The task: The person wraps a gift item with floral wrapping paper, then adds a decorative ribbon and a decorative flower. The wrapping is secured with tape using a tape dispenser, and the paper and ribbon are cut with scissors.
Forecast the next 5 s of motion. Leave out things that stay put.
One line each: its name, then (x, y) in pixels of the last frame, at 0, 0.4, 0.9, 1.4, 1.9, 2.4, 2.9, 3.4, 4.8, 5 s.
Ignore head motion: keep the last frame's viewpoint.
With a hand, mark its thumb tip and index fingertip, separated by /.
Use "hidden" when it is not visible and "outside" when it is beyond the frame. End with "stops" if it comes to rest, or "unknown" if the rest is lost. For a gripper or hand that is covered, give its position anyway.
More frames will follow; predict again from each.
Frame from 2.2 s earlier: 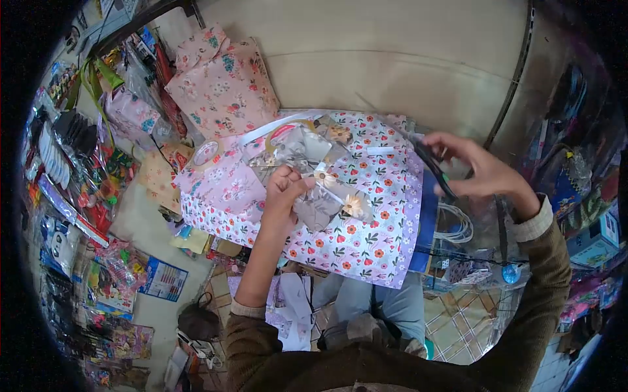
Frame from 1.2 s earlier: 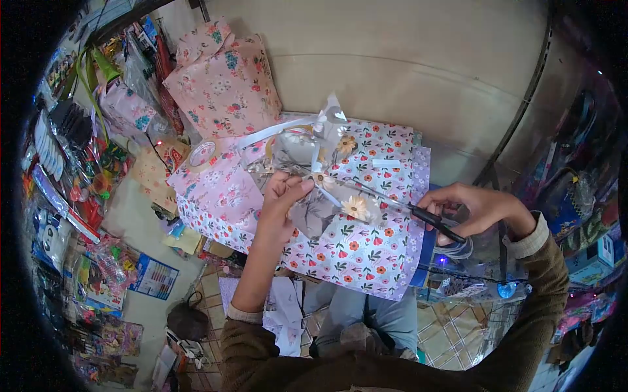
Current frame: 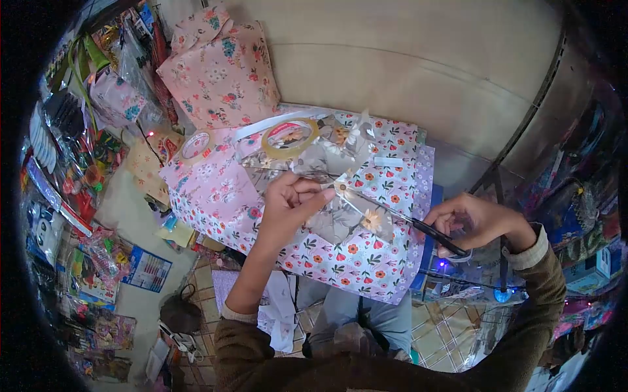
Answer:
black and green scissors: (410, 220) (410, 220) (409, 220) (424, 215) (415, 223) (417, 221) (414, 228) (411, 225) stops
grey floral paper bow: (341, 187) (342, 188) (339, 185) (326, 177) (335, 182) (340, 190) stops
left hand: (327, 193)/(313, 188) (329, 194)/(313, 190) (327, 193)/(309, 190) (313, 184)/(306, 171) (321, 190)/(313, 173) (323, 196)/(315, 181) (324, 195)/(315, 183) stops
right hand: (442, 255)/(425, 240) (440, 254)/(422, 236) (441, 252)/(420, 236) (446, 251)/(422, 233) (447, 261)/(423, 243) (445, 258)/(428, 240) (443, 269)/(421, 247) (439, 262)/(421, 244) stops

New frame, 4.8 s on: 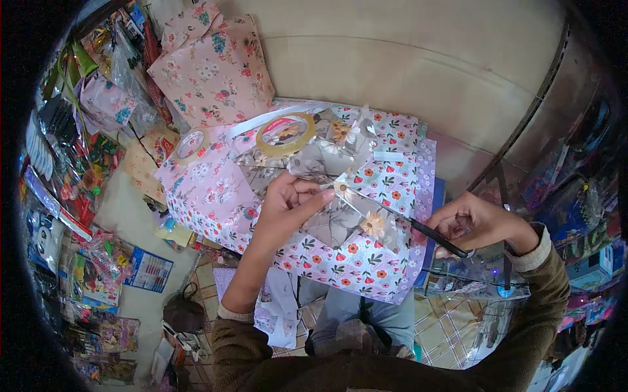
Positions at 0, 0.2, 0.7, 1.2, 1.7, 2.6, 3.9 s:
black and green scissors: (410, 221) (410, 222) (445, 226) (458, 250) (446, 232) (433, 226) (428, 224)
grey floral paper bow: (341, 187) (341, 187) (362, 215) (354, 219) (357, 205) stops
left hand: (326, 193)/(312, 182) (327, 194)/(313, 185) (347, 214)/(341, 207) (337, 210)/(339, 194) (346, 200)/(346, 191) (346, 205)/(346, 195) (350, 204)/(341, 202)
right hand: (439, 259)/(426, 245) (441, 258)/(427, 244) (479, 256)/(457, 243) (494, 273)/(469, 262) (475, 257)/(458, 252) (464, 253)/(446, 244) (461, 248)/(442, 240)

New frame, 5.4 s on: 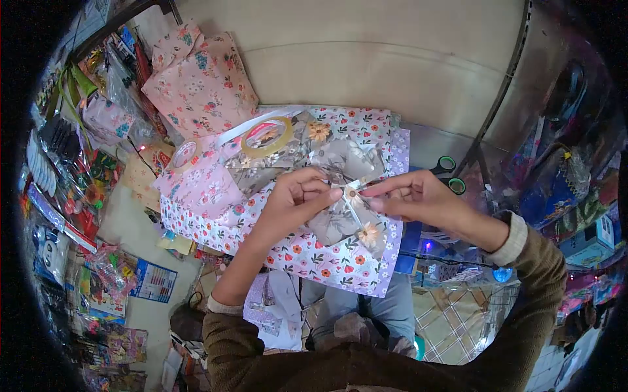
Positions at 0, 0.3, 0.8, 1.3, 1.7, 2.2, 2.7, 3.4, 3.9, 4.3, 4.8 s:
black and green scissors: (432, 174) (432, 174) (419, 179) (422, 169) (422, 169) (422, 169) (422, 169) (431, 166) (464, 159) stops
large yellowish clear tape roll: (267, 137) (267, 137) (267, 137) (267, 137) (267, 137) (267, 137) (267, 137) (267, 137) (267, 137) (264, 137) (283, 121)
left hand: (340, 195)/(328, 196) (341, 199)/(333, 200) (334, 193)/(330, 193) (335, 196)/(324, 195) (340, 187)/(336, 183) (334, 181)/(333, 179) (333, 180)/(332, 180) (330, 183)/(335, 171) (336, 180)/(340, 171) (308, 183)/(304, 197) (304, 178)/(298, 195)
right hand: (376, 207)/(365, 201) (366, 200)/(363, 202) (420, 151)/(428, 151) (393, 172)/(386, 145) (394, 175)/(387, 158) (396, 173)/(392, 154) (406, 188)/(389, 178) (438, 174)/(440, 166) (394, 198)/(397, 190) (299, 163)/(277, 145) (291, 140)/(280, 130)

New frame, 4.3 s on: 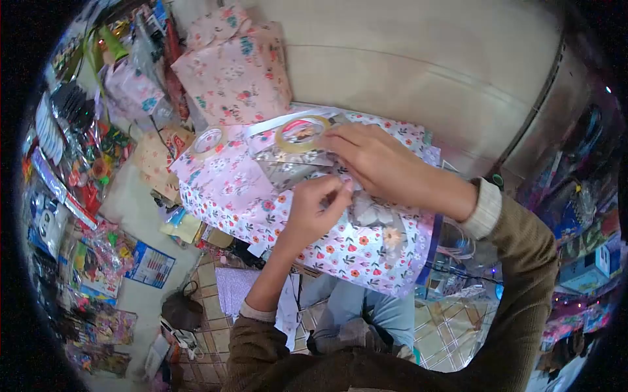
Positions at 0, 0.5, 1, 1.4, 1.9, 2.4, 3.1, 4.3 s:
grey floral paper bow: (373, 208) (379, 201) stops
large yellowish clear tape roll: (302, 134) (319, 121) (393, 151) (409, 163) (417, 173) (436, 183) (439, 193) (462, 217)
left hand: (349, 187)/(342, 201) (345, 181)/(336, 198) (360, 194)/(335, 144) (374, 193)/(369, 167) (378, 195)/(376, 187) (393, 188)/(401, 177) (401, 197)/(401, 189) (413, 206)/(411, 205)
right hand: (346, 167)/(328, 145) (339, 143)/(328, 131) (430, 190)/(418, 172) (445, 204)/(435, 188) (451, 216)/(440, 200) (464, 226)/(457, 210) (461, 239)/(456, 222) (468, 251)/(468, 239)

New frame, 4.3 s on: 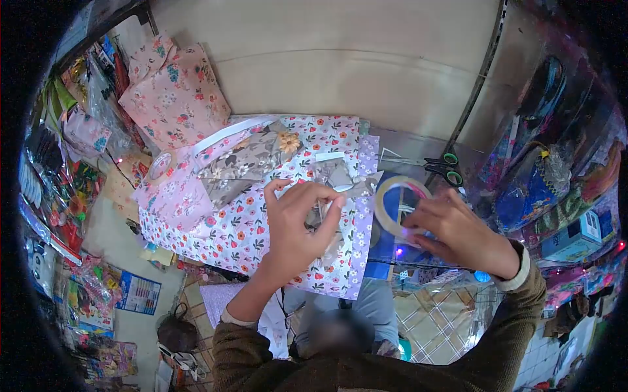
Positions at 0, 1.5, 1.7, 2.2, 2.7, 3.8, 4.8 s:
black and green scissors: (427, 164) (432, 160) (434, 151) (435, 175) (424, 182) (433, 197) (431, 177)
large yellowish clear tape roll: (404, 207) (417, 210) (417, 210) (417, 210) (417, 210) (410, 208) (403, 212)
left hand: (338, 204)/(334, 204) (326, 179)/(325, 176) (324, 177)/(323, 175) (327, 180)/(326, 175) (327, 182)/(327, 179) (327, 185)/(327, 181) (320, 183)/(318, 180)
right hand: (415, 243)/(413, 230) (460, 176)/(454, 152) (462, 177)/(458, 151) (473, 205)/(454, 154) (470, 200)/(443, 170) (477, 219)/(452, 185) (418, 180)/(411, 163)

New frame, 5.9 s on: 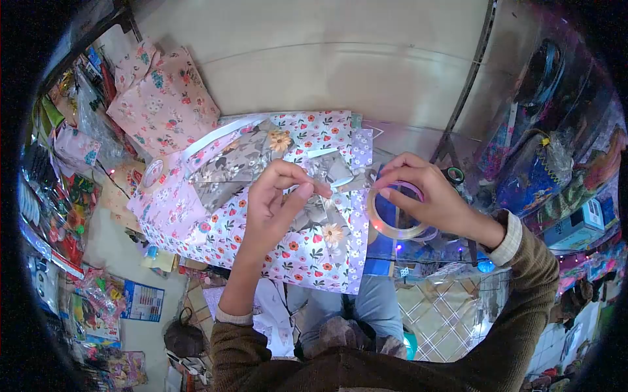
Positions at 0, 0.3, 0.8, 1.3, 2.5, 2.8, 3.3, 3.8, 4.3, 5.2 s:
left hand: (308, 187)/(306, 181) (308, 188)/(306, 182) (311, 190)/(307, 184) (309, 188)/(305, 183) (335, 267)/(328, 256) (316, 255)/(310, 247) (323, 255)/(319, 252) (325, 263)/(335, 251) (324, 256)/(336, 242) (333, 259)/(348, 240)
right hand: (390, 195)/(380, 187) (402, 195)/(390, 183) (411, 193)/(399, 174) (417, 185)/(408, 162) (370, 283)/(362, 276) (369, 288)/(360, 281) (363, 284)/(356, 278) (358, 265)/(367, 237) (362, 258)/(366, 242) (364, 242)/(362, 231)

